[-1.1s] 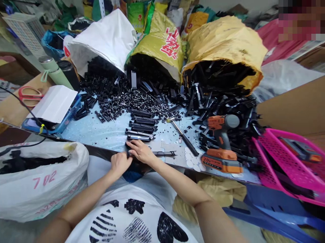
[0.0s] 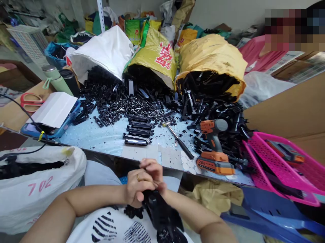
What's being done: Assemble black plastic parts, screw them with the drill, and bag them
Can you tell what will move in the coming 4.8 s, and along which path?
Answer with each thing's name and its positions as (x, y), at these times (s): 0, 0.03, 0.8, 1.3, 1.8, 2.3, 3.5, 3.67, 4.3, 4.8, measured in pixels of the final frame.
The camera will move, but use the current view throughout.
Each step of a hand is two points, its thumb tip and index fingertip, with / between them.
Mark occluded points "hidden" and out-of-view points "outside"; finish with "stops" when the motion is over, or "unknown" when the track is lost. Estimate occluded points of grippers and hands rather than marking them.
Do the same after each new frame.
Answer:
orange and grey cordless drill: (214, 144) (214, 144) (213, 144) (179, 114) (144, 100) (141, 105) (136, 129) (131, 133) (171, 111) (171, 109)
bunch of assembled black plastic parts: (139, 130) (139, 130) (135, 136) (134, 136) (134, 134) (133, 136) (127, 144) (127, 148) (132, 133) (133, 133)
left hand: (142, 204)/(158, 192) (144, 202)/(159, 185) (148, 131)/(136, 122) (154, 131)/(146, 121) (153, 133)/(145, 121) (154, 132)/(145, 121) (150, 147)/(143, 136) (151, 146)/(143, 135) (140, 155)/(137, 140) (140, 153)/(138, 139)

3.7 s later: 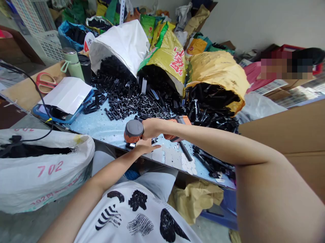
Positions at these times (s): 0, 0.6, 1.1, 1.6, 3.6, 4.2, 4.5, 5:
orange and grey cordless drill: (152, 131) (185, 116) (185, 115) (182, 123) (209, 151) (214, 151) stops
bunch of assembled black plastic parts: (136, 143) (144, 130) (144, 130) (144, 130) (147, 131) (147, 128) (146, 129) (141, 140)
left hand: (161, 145)/(153, 133) (149, 152)/(147, 137) (149, 150)/(148, 137) (148, 150)/(147, 137) (134, 143)/(132, 140) (144, 132)/(140, 129) (143, 134)/(145, 137) (140, 142)/(134, 137)
right hand: (146, 138)/(147, 136) (173, 118)/(176, 117) (174, 118)/(177, 118) (174, 127)/(173, 125) (209, 141)/(213, 142) (153, 119)/(149, 116) (148, 125)/(146, 117) (146, 142)/(140, 129)

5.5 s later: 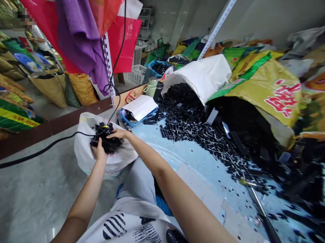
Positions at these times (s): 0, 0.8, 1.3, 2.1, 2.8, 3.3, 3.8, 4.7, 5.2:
green sack with red lettering: (262, 95) (262, 95) (262, 95) (262, 95) (262, 95) (262, 95) (262, 95) (262, 95) (270, 95)
left hand: (102, 137)/(96, 135) (204, 199)/outside (244, 231)/outside (183, 126)/(180, 120) (190, 92)/(184, 87) unknown
right hand: (109, 139)/(111, 136) (271, 133)/(292, 129) (296, 166)/outside (222, 135)/(227, 133) (214, 133)/(223, 131) (213, 133)/(221, 130) (210, 136)/(219, 132) (263, 147)/(276, 141) (291, 135)/(293, 137)

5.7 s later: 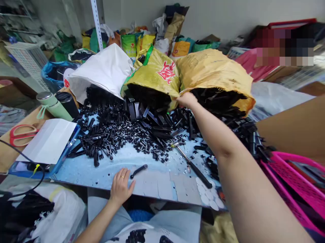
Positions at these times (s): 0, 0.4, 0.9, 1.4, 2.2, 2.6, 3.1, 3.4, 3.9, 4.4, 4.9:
short black plastic link: (139, 171) (139, 171) (140, 169) (146, 178) (152, 184) (147, 177) (131, 183) (132, 184) (133, 187) (134, 190) (135, 192)
flat black plastic bar: hidden hidden (165, 154) (157, 174) (153, 180) (156, 189) (145, 182) (146, 182) (147, 181) (146, 185) (146, 188)
long black plastic channel: hidden hidden hidden hidden hidden (190, 133) (191, 154) (178, 189) (172, 205) (170, 206) (170, 208)
left hand: (133, 180)/(131, 170) (134, 178)/(132, 170) (138, 171)/(138, 168) (148, 180)/(149, 172) (150, 187)/(151, 176) (152, 190)/(163, 186) (148, 186)/(149, 176) (150, 185)/(151, 179) (153, 186)/(155, 179) (160, 205)/(155, 184) (159, 202)/(155, 188)
right hand: (173, 98)/(179, 102) (159, 120)/(165, 118) (162, 161)/(163, 149) (158, 178)/(154, 166) (152, 189)/(148, 171) (183, 137)/(183, 131) (176, 150)/(176, 146) (172, 185)/(166, 177) (168, 202)/(170, 195) (163, 202)/(166, 197) (165, 202)/(168, 196)

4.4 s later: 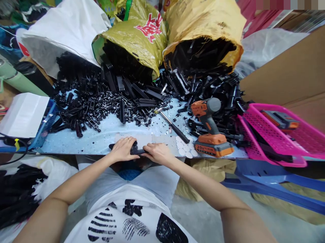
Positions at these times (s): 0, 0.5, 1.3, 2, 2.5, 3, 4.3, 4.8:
short black plastic link: (112, 146) (112, 147) (120, 153) (120, 153) (120, 153) (120, 153) (122, 149) (121, 149)
long black plastic channel: (142, 152) (141, 152) (147, 146) (147, 146) (147, 146) (150, 152) (151, 150) (152, 149)
left hand: (140, 157)/(137, 143) (139, 155)/(136, 146) (121, 129)/(121, 132) (117, 115)/(120, 112) (119, 113)/(120, 113) (120, 112)/(121, 113) (121, 152)/(119, 148) (114, 138)/(115, 139)
right hand: (142, 154)/(147, 151) (143, 153)/(148, 150) (149, 130)/(146, 129) (142, 139)/(142, 139) (141, 142)/(142, 142) (143, 152)/(140, 142) stops

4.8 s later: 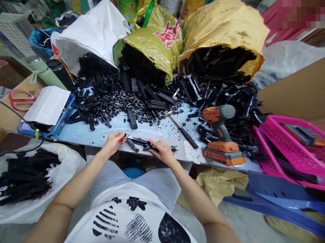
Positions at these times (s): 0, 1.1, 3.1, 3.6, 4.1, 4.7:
left hand: (125, 133)/(125, 134) (105, 122)/(103, 119) unknown
right hand: (150, 149)/(148, 139) (121, 148)/(117, 147) (92, 162)/(95, 163) unknown

